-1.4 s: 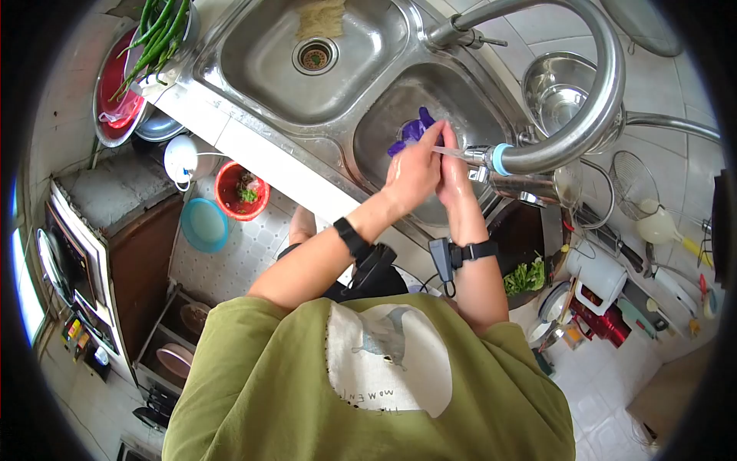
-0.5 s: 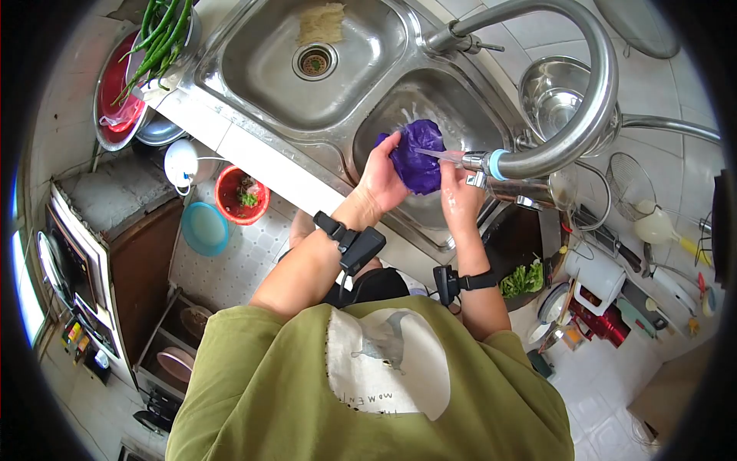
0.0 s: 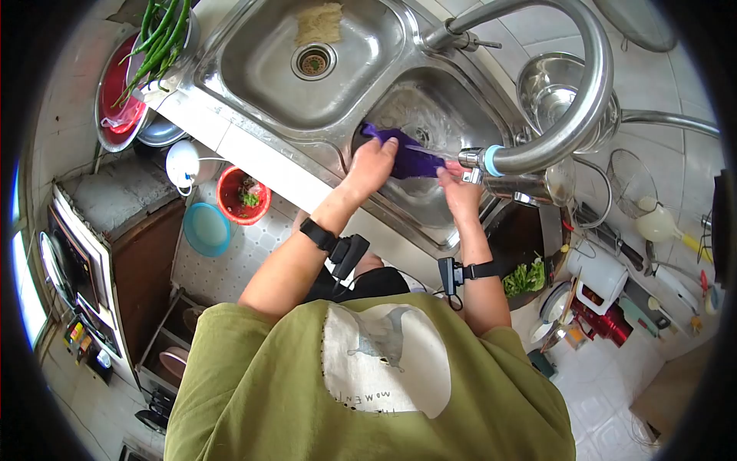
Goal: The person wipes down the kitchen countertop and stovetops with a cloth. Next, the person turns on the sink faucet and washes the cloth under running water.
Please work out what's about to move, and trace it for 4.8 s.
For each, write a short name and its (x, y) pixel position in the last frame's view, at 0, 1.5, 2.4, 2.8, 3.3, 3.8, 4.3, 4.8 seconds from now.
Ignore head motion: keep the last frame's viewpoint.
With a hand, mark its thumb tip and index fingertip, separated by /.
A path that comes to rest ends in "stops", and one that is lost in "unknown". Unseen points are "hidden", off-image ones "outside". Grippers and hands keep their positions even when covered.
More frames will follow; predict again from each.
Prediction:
purple cloth: (409, 157) (403, 133) (398, 117) (400, 144) (424, 139) (427, 173) (441, 140) (381, 120)
left hand: (394, 138)/(388, 151) (426, 139)/(407, 132) (397, 118)/(411, 129) (387, 131)/(401, 136) (410, 123)/(424, 136) (435, 136)/(432, 145) (450, 132)/(440, 123) (428, 143)/(407, 123)
right hand: (439, 167)/(444, 164) (434, 146)/(412, 143) (404, 121)/(397, 116) (414, 113)/(411, 113) (407, 140)/(416, 150) (440, 143)/(430, 147) (456, 138)/(453, 136) (399, 100)/(397, 100)

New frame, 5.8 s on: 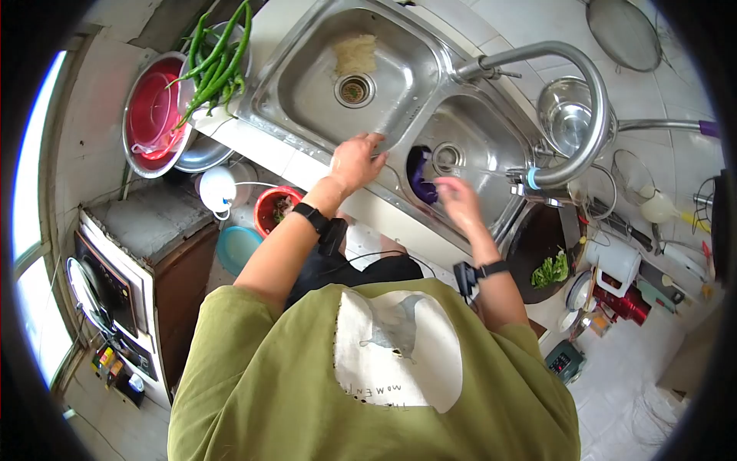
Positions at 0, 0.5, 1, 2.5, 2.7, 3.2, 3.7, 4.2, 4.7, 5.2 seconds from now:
purple cloth: (420, 175) (420, 175) (420, 175) (420, 175) (420, 175) (420, 175) (427, 176) (401, 173) (455, 212) (462, 204)
curved steel faucet spout with filter: (585, 156) (541, 113) (529, 90) (522, 86) (522, 86) (462, 93) (501, 158) (539, 147) stops
left hand: (386, 154)/(381, 138) (386, 157)/(379, 150) (385, 157)/(376, 153) (402, 136)/(405, 118) (398, 122)/(401, 118) (438, 139)/(446, 116) (455, 179)/(466, 144) (393, 173)/(397, 149) (400, 179)/(395, 158) (396, 178)/(388, 157)
right hand: (446, 183)/(445, 177) (504, 184)/(501, 169) (460, 137)/(465, 125) (383, 97)/(381, 101) (397, 89)/(382, 96) (469, 165)/(463, 158) (461, 205)/(457, 200) (415, 181)/(411, 173) (477, 254)/(473, 247) (473, 227)/(471, 221)

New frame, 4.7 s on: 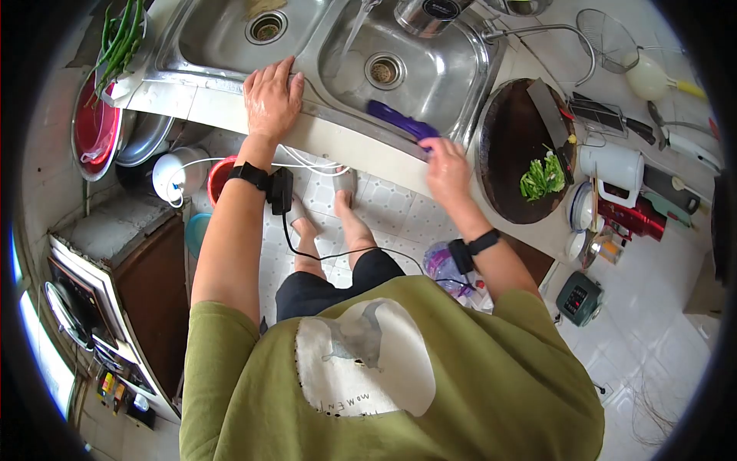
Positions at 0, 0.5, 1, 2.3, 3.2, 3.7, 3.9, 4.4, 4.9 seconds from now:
purple cloth: (403, 122) (405, 106) (383, 99) (383, 99) (383, 99) (396, 102) (387, 103) (416, 59) (398, 64)
left hand: (301, 74)/(293, 56) (296, 75)/(286, 58) (285, 84)/(275, 67) (281, 99)/(283, 95) (296, 73)/(299, 66) (393, 120)/(387, 107) (390, 119)/(379, 113) (389, 71)/(389, 64) (383, 59)/(402, 61)
right hand: (434, 154)/(426, 145) (409, 106)/(404, 100) (289, 166)/(292, 161) (302, 94)/(304, 107) (423, 58)/(425, 81) outside outside (393, 74)/(392, 64) (384, 54)/(388, 44)

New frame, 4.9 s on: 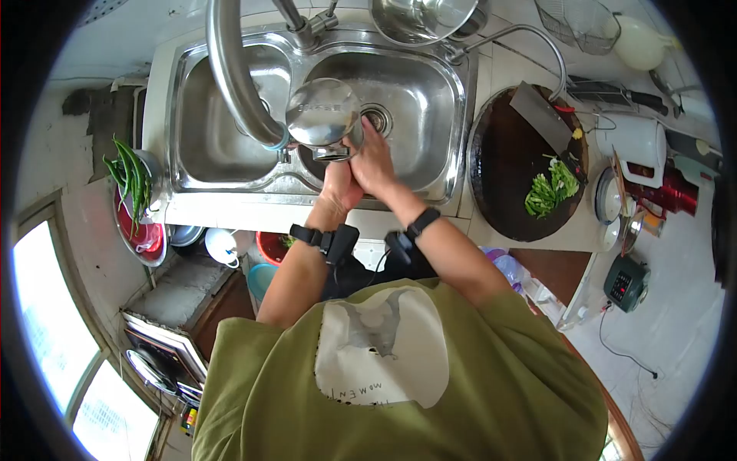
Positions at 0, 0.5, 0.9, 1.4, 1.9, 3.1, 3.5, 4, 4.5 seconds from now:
purple cloth: (368, 134) (351, 149) (354, 133) (352, 142) (361, 157) (360, 158) (363, 142) (359, 148) (367, 149)
left hand: (349, 140)/(368, 132) (336, 137)/(348, 137) (350, 130)/(362, 131) (343, 138)/(349, 132) (348, 137)/(360, 135) (352, 132)/(365, 131) (343, 131)/(352, 130) (350, 132)/(365, 131) (362, 137)/(368, 137)
right hand: (346, 139)/(350, 120) (345, 142)/(352, 141) (357, 124)/(361, 131) (342, 134)/(347, 142) (360, 118)/(363, 132) (359, 122)/(360, 128) (377, 106)/(378, 117) (356, 115)/(361, 132) (368, 114)/(366, 128)

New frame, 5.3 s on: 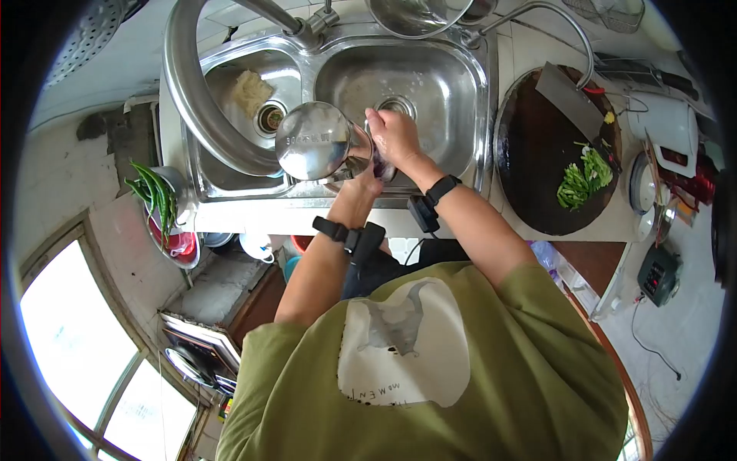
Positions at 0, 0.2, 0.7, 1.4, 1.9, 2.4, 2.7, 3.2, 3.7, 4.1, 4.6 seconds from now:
purple cloth: (381, 166) (380, 163) (377, 155) (372, 142) (400, 151) (368, 125) (387, 147) (385, 145) (375, 134) (419, 107) (378, 167)
left hand: (359, 135)/(376, 132) (356, 130)/(371, 130) (363, 136)/(354, 115) (364, 132)/(383, 133) (360, 156)/(364, 146) (357, 138)/(365, 128) (371, 127)/(386, 125) (357, 128)/(365, 122) (367, 139)/(362, 113) (354, 131)/(362, 125) (367, 129)/(379, 125)
right hand: (357, 124)/(369, 129) (347, 143)/(360, 128) (345, 133)/(348, 123) (363, 128)/(373, 131) (431, 135)/(422, 123) (360, 133)/(364, 131) (373, 108)/(382, 118) (382, 119)/(387, 130) (388, 136)/(384, 126) (394, 115)/(395, 118) (365, 118)/(375, 134)

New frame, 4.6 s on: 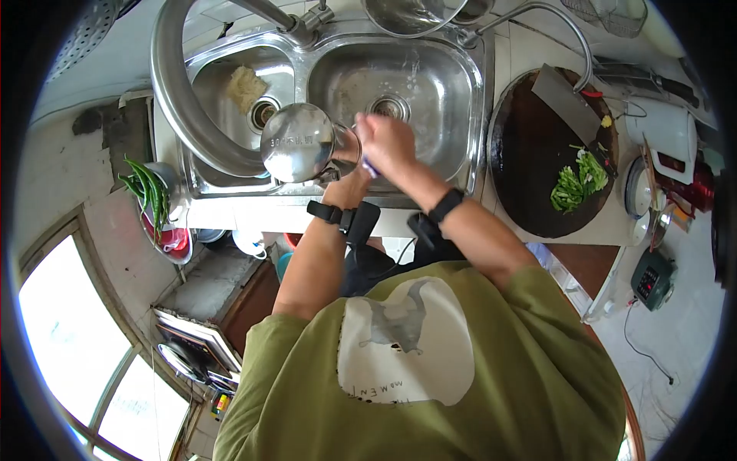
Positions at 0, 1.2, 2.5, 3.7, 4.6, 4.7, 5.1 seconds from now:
purple cloth: (370, 166) (371, 133) (356, 120) (369, 120) (364, 121) (363, 121) hidden
left hand: (360, 127)/(372, 123) (339, 120)/(350, 120) (352, 139)/(343, 122) (331, 137)/(334, 119) (321, 141)/(329, 131) (344, 145)/(345, 136) (340, 160)/(337, 149)
right hand: (357, 117)/(367, 133) (385, 101)/(376, 115) (339, 68)/(350, 73) (333, 112)/(329, 121) (325, 105)/(334, 93) (342, 64)/(347, 62) (321, 6)/outside

